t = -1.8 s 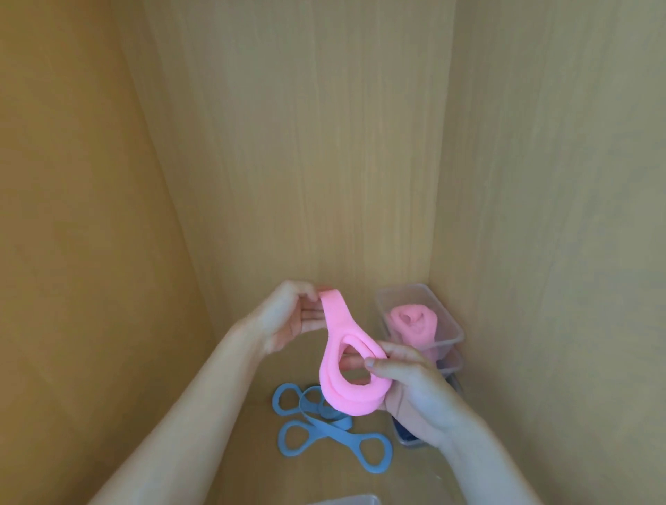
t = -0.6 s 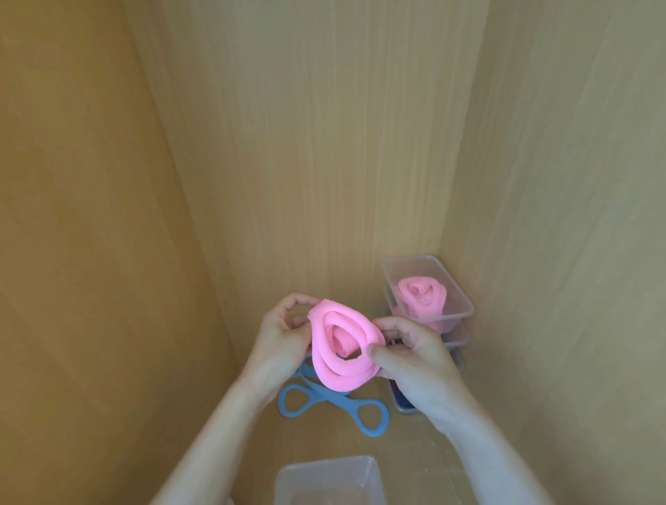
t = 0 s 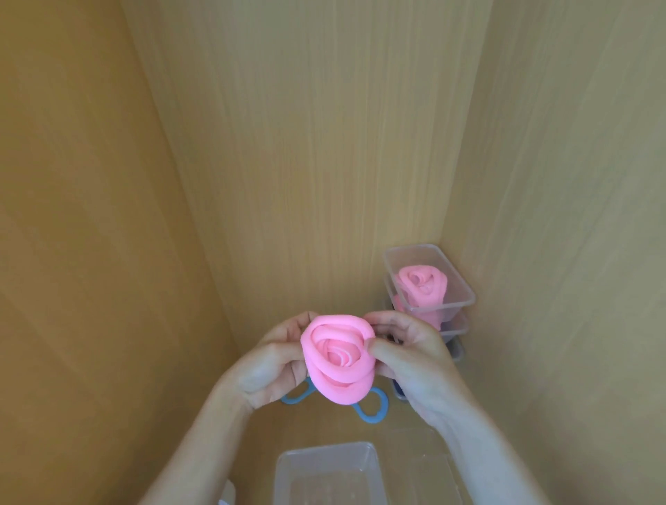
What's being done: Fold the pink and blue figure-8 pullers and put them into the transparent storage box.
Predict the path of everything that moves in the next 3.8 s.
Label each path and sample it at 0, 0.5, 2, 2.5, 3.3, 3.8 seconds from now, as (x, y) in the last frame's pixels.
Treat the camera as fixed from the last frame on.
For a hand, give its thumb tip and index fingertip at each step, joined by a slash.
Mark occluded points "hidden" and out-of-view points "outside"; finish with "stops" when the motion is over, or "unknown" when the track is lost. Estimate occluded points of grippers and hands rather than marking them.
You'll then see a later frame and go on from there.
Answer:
pink figure-8 pullers: (339, 357) (333, 352) (334, 381) (333, 424) (331, 500) outside
left hand: (329, 354)/(335, 329) (315, 347)/(325, 331) (331, 384)/(337, 359) (319, 417)/(320, 403) outside/(328, 471) outside/(327, 496)
right hand: (368, 350)/(357, 324) (353, 351)/(352, 329) (344, 391)/(346, 384) (348, 423)/(354, 416) (344, 483)/(354, 469) (371, 469)/(373, 472)

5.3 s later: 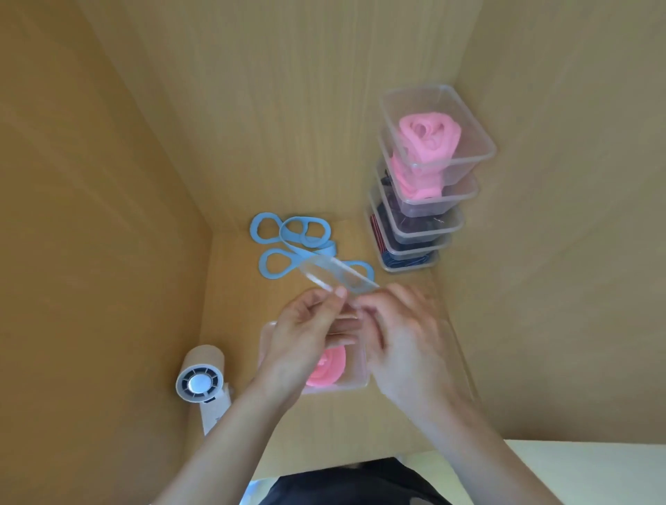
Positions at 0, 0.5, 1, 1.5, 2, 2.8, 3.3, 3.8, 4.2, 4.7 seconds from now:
pink figure-8 pullers: (328, 365) (328, 365) (328, 365) (328, 365) (328, 365) (328, 365) (328, 365) (303, 354) stops
transparent storage box: (317, 361) (317, 361) (317, 361) (317, 361) (317, 361) (317, 361) (317, 361) (310, 353) (307, 348) (310, 347)
transparent box lid: (338, 276) (311, 316) (313, 345) (313, 352) (317, 354) (319, 356) (317, 354) (311, 344) (317, 334) (319, 333)
left hand: (342, 293)/(349, 302) (293, 339)/(302, 351) (256, 376)/(252, 330) (269, 380)/(259, 333) (302, 352)/(291, 312) (316, 357)/(300, 314) (308, 353)/(300, 313) (273, 354)/(267, 312) (303, 352)/(283, 309) (306, 358)/(279, 311)
right hand: (367, 310)/(356, 306) (368, 315)/(373, 306) (359, 319)/(357, 310) (357, 324)/(355, 304) (358, 333)/(349, 305) (337, 338)/(341, 302) (329, 338)/(338, 299) (305, 386)/(312, 327) (304, 344)/(315, 324) (308, 338)/(320, 325)

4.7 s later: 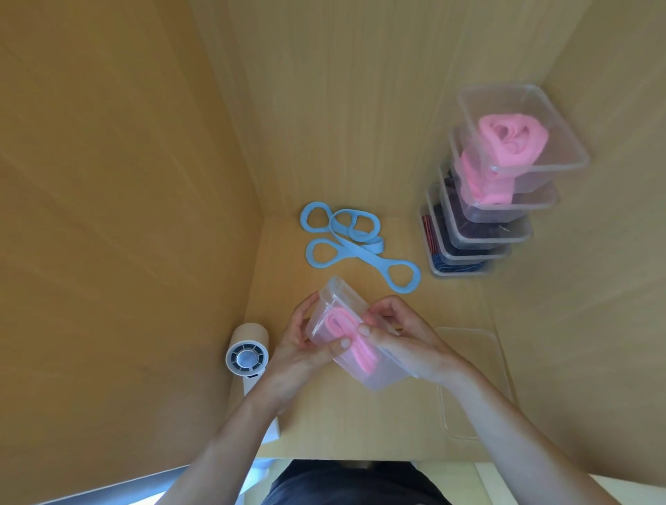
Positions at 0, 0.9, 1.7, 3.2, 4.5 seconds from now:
pink figure-8 pullers: (352, 339) (389, 271) (410, 187) (532, 95) (532, 95)
blue figure-8 pullers: (353, 243) (353, 243) (353, 243) (359, 239) (335, 250)
transparent storage box: (360, 336) (395, 271) (406, 180) (566, 77) (566, 77)
transparent box lid: (369, 325) (403, 260) (405, 169) (577, 59) (577, 59)
left hand: (352, 347)/(327, 298) (358, 367)/(301, 288) (398, 195)/(356, 157) (331, 253)/(340, 248) (281, 290)/(283, 273)
right hand: (360, 328)/(367, 317) (387, 282)/(412, 252) (400, 268)/(432, 185) (493, 254)/(505, 224) (365, 246)/(356, 225)

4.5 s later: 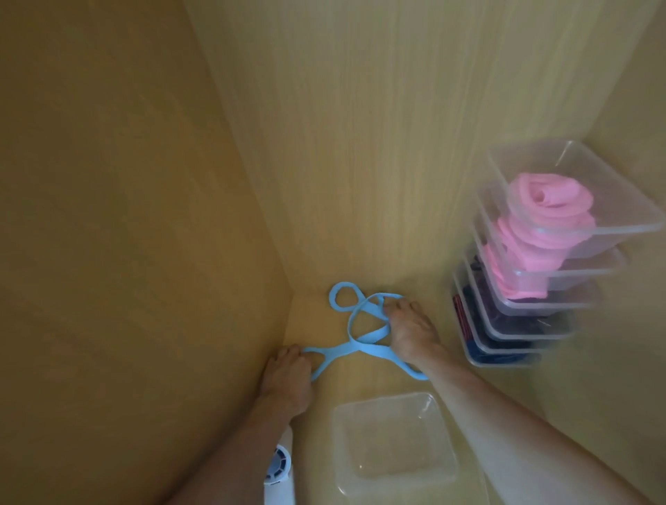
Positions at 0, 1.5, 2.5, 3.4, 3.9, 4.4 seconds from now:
blue figure-8 pullers: (364, 334) (414, 269) (398, 256) (451, 128) (521, 14) (541, 50)
left hand: (309, 377)/(311, 356) (427, 157)/(425, 140) (427, 71)/(398, 38) (409, 25)/(463, 18) (457, 32)/(491, 38) (523, 48)/(537, 51)
right hand: (395, 329)/(386, 306) (427, 134)/(429, 115) (437, 100)/(430, 84) outside outside outside

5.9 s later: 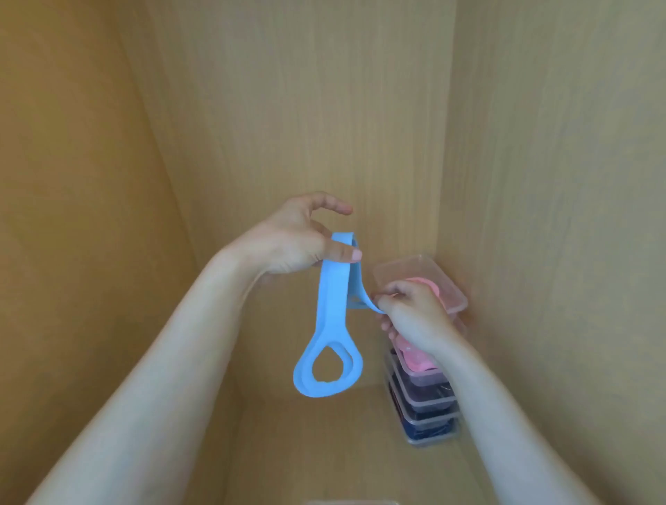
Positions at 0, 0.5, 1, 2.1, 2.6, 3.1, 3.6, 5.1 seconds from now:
blue figure-8 pullers: (334, 312) (336, 294) (350, 288) (342, 294) (340, 302) (331, 310) (337, 336) (350, 361)
left hand: (357, 255)/(349, 217) (349, 231)/(344, 223) (358, 227)/(356, 219) (353, 229)/(353, 221) (351, 227)/(351, 223) (336, 240)/(326, 241) (292, 317)/(293, 323) (348, 374)/(351, 394)
right hand: (380, 301)/(372, 302) (371, 281)/(352, 303) (395, 264)/(385, 292) (413, 295)/(405, 298) (333, 330)/(337, 288) (334, 346)/(326, 336) (349, 320)/(351, 341) (365, 347)/(364, 344)

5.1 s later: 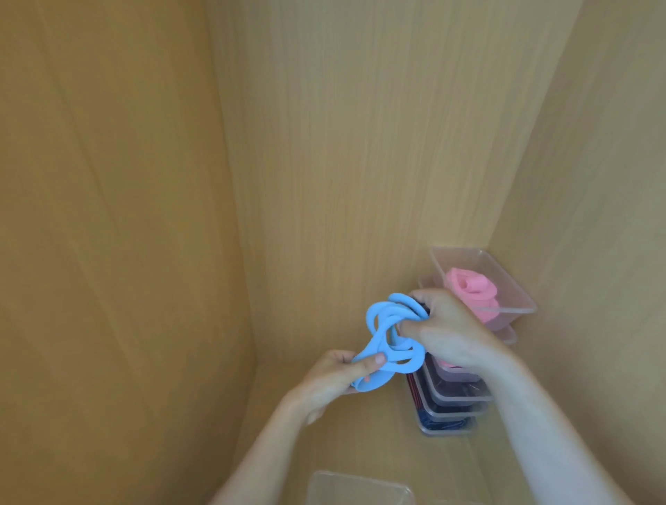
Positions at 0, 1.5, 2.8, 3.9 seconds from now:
blue figure-8 pullers: (390, 342) (378, 358) (373, 370) (358, 397)
left hand: (389, 354)/(385, 374) (379, 371)/(373, 352) (378, 379)/(378, 328) (376, 405)/(359, 364)
right hand: (408, 330)/(407, 327) (377, 345)/(372, 312) (380, 360)/(381, 344) (367, 401)/(368, 388)

